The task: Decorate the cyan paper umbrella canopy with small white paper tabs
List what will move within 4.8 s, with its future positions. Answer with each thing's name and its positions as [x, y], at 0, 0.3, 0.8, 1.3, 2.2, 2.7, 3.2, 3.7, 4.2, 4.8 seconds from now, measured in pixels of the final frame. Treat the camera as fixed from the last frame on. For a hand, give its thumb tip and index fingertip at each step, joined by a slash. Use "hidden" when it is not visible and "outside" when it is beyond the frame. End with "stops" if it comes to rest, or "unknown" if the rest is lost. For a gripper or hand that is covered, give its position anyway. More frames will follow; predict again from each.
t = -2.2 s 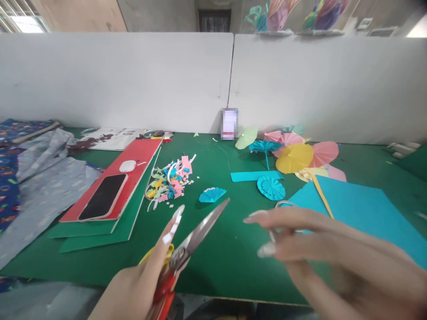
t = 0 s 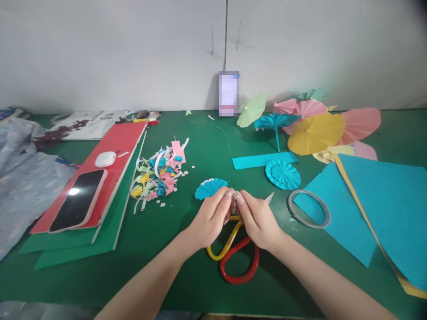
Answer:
small white paper tab: hidden hidden hidden hidden hidden hidden hidden [198, 176] [193, 172] [191, 171]
left hand: [232, 193]/[230, 209] [231, 193]/[230, 208] [227, 192]/[225, 209] [230, 200]/[230, 208] [235, 203]/[232, 204] [232, 199]/[232, 204] [212, 188]/[213, 188] [219, 195]/[212, 163] [224, 195]/[204, 159] [225, 194]/[201, 157]
right hand: [236, 200]/[241, 215] [234, 201]/[242, 216] [233, 206]/[232, 216] [229, 214]/[228, 217] [231, 209]/[226, 212] [231, 211]/[225, 213] [222, 228]/[217, 190] [234, 220]/[220, 188] [235, 216]/[217, 193] [244, 214]/[216, 196]

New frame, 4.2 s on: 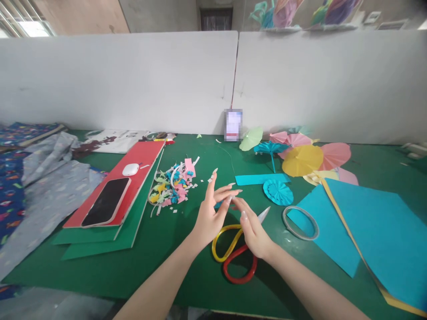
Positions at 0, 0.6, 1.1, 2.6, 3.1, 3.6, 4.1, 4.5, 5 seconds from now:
cyan pleated paper umbrella canopy: [218, 204] [218, 204] [218, 204] [218, 204] [217, 201] [225, 204] [234, 198] [238, 183] [234, 181]
small white paper tab: [210, 180] [208, 180] [209, 179] [233, 192] [215, 179] [194, 161] [219, 121] [213, 123] [197, 119]
small white paper tab: hidden hidden hidden [237, 189] [220, 175] [199, 158] [227, 116] [222, 120] [209, 115]
left hand: [231, 198]/[218, 172] [232, 197]/[216, 170] [228, 197]/[216, 172] [231, 207]/[238, 185] [210, 184]/[210, 180] [211, 175]/[209, 154] [236, 150]/[241, 119] [225, 151]/[227, 116] [216, 149]/[214, 99]
right hand: [239, 214]/[226, 198] [245, 210]/[225, 200] [244, 197]/[227, 202] [241, 199]/[232, 220] [224, 188]/[225, 181] [221, 190]/[222, 187] [234, 179]/[258, 192] [244, 162]/[246, 151] [275, 146]/[269, 137]

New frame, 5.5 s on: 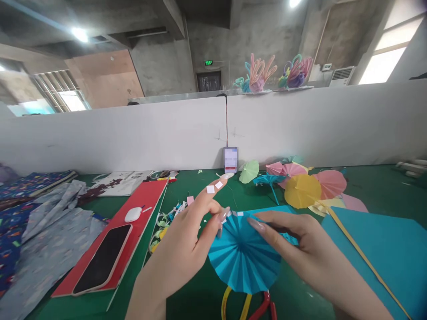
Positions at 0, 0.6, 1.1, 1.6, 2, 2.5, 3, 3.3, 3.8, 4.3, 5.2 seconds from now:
cyan pleated paper umbrella canopy: [245, 251] [248, 278] [247, 291] [251, 292] [252, 289] [260, 287] [268, 301] [243, 257] [199, 246] [213, 246] [208, 248]
small white paper tab: [210, 189] [250, 221] [246, 217] [244, 211] [240, 203] [212, 185] [216, 188] [199, 183] [192, 183] [212, 187] [217, 188]
small white paper tab: [219, 185] [259, 216] [256, 212] [254, 206] [249, 199] [219, 184] [224, 187] [207, 182] [198, 181] [219, 185] [223, 185]
small white paper tab: hidden hidden hidden hidden hidden [224, 227] [227, 233] [217, 227] [202, 220] [216, 217] hidden
left hand: [219, 215]/[225, 208] [225, 235]/[261, 206] [236, 236]/[263, 220] [242, 236]/[260, 219] [241, 235]/[250, 237] [225, 210]/[224, 181] [228, 221]/[228, 186] [220, 217]/[220, 183] [200, 208]/[206, 182] [211, 212]/[222, 183] [211, 212]/[223, 183]
right hand: [250, 227]/[233, 224] [241, 243]/[226, 241] [242, 246]/[228, 244] [248, 241]/[235, 246] [251, 237]/[254, 258] [246, 201]/[245, 211] [251, 300]/[253, 275] [236, 229]/[239, 222] [215, 220]/[215, 204] [221, 226]/[213, 219] [221, 227]/[212, 224]

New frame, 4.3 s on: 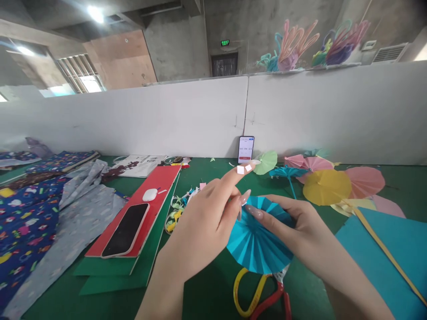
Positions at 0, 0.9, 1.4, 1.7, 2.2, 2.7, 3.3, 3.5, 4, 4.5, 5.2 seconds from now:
cyan pleated paper umbrella canopy: [260, 234] [264, 237] [262, 238] [261, 239] [260, 241] [265, 242] [263, 251] hidden [263, 241] [271, 248] [282, 236]
small white paper tab: [240, 170] [246, 172] [248, 172] [251, 174] [253, 176] [259, 176] [242, 168] [242, 169] [223, 168] [230, 168] [240, 169]
small white paper tab: [248, 168] [253, 169] [254, 169] [256, 170] [258, 173] [262, 173] [250, 165] [251, 165] [233, 171] [240, 171] [249, 171]
small white paper tab: [244, 203] hidden hidden hidden hidden hidden hidden hidden [247, 203] [250, 200] [255, 195]
left hand: [237, 196]/[253, 166] [237, 197]/[254, 166] [238, 197]/[255, 167] [235, 200]/[256, 167] [228, 204]/[257, 168] [238, 200]/[260, 168] [251, 204]/[254, 160] [244, 199]/[254, 157] [233, 187]/[250, 190] [247, 201]/[245, 222] [233, 185]/[258, 178]
right hand: [250, 212]/[238, 205] [251, 214]/[237, 210] [251, 214]/[236, 212] [248, 217]/[237, 214] [249, 221]/[237, 217] [251, 222]/[237, 206] [261, 215]/[253, 191] [259, 219]/[252, 189] [259, 215]/[244, 195] [256, 223]/[242, 200] [279, 209]/[267, 196]

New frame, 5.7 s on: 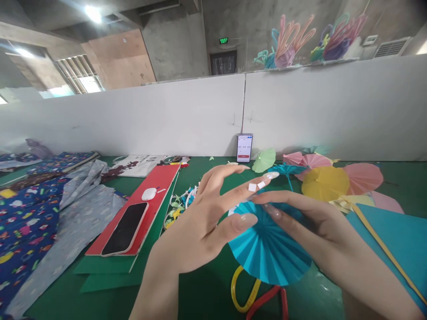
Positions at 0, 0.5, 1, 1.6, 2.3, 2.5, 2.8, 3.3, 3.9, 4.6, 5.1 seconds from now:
cyan pleated paper umbrella canopy: [270, 240] [271, 245] [276, 224] [269, 223] [263, 224] [263, 221] [264, 218] [264, 218] [263, 223] [264, 230] [264, 234]
small white paper tab: [252, 188] [252, 201] [255, 203] [252, 192] [253, 194] [252, 193] [256, 193] [255, 192] [253, 190] [251, 186] [259, 191]
small white paper tab: [261, 185] [260, 198] [260, 209] hidden hidden hidden hidden hidden hidden hidden hidden
left hand: [250, 216]/[269, 179] [251, 233]/[266, 193] [262, 243]/[255, 219] [241, 219]/[253, 204] [236, 215]/[253, 201] [233, 214]/[251, 199] [235, 212]/[252, 200] [241, 210]/[253, 202] [231, 212]/[243, 213] [238, 215]/[253, 185] [231, 220]/[259, 182]
right hand: [267, 208]/[250, 201] [265, 209]/[250, 196] [280, 215]/[262, 191] [270, 217]/[250, 191] [268, 220]/[247, 194] [262, 216]/[246, 195] [267, 211]/[253, 199] [268, 210]/[255, 199] [268, 214]/[252, 207] [264, 221]/[248, 209] [264, 219]/[249, 211]

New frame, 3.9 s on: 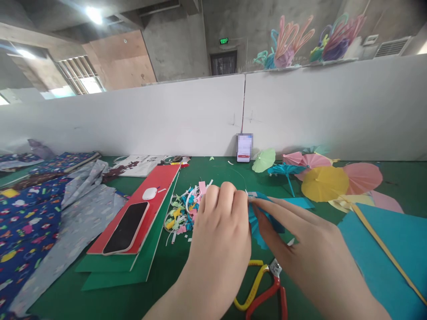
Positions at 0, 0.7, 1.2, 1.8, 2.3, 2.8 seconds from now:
cyan pleated paper umbrella canopy: [262, 221] [262, 228] [263, 232] [264, 237] [264, 241] [266, 247]
small white paper tab: [252, 189] [250, 185] [258, 190] [265, 200] [269, 206] [272, 207]
left hand: [231, 210]/[243, 211] [237, 213]/[252, 184] [230, 219]/[257, 181] [229, 225]/[266, 188] [227, 235]/[266, 200] [240, 235]/[268, 203]
right hand: [267, 213]/[251, 206] [263, 219]/[248, 208] [263, 217]/[248, 209] [261, 226]/[247, 228] [263, 233]/[256, 243] [262, 233]/[251, 241]

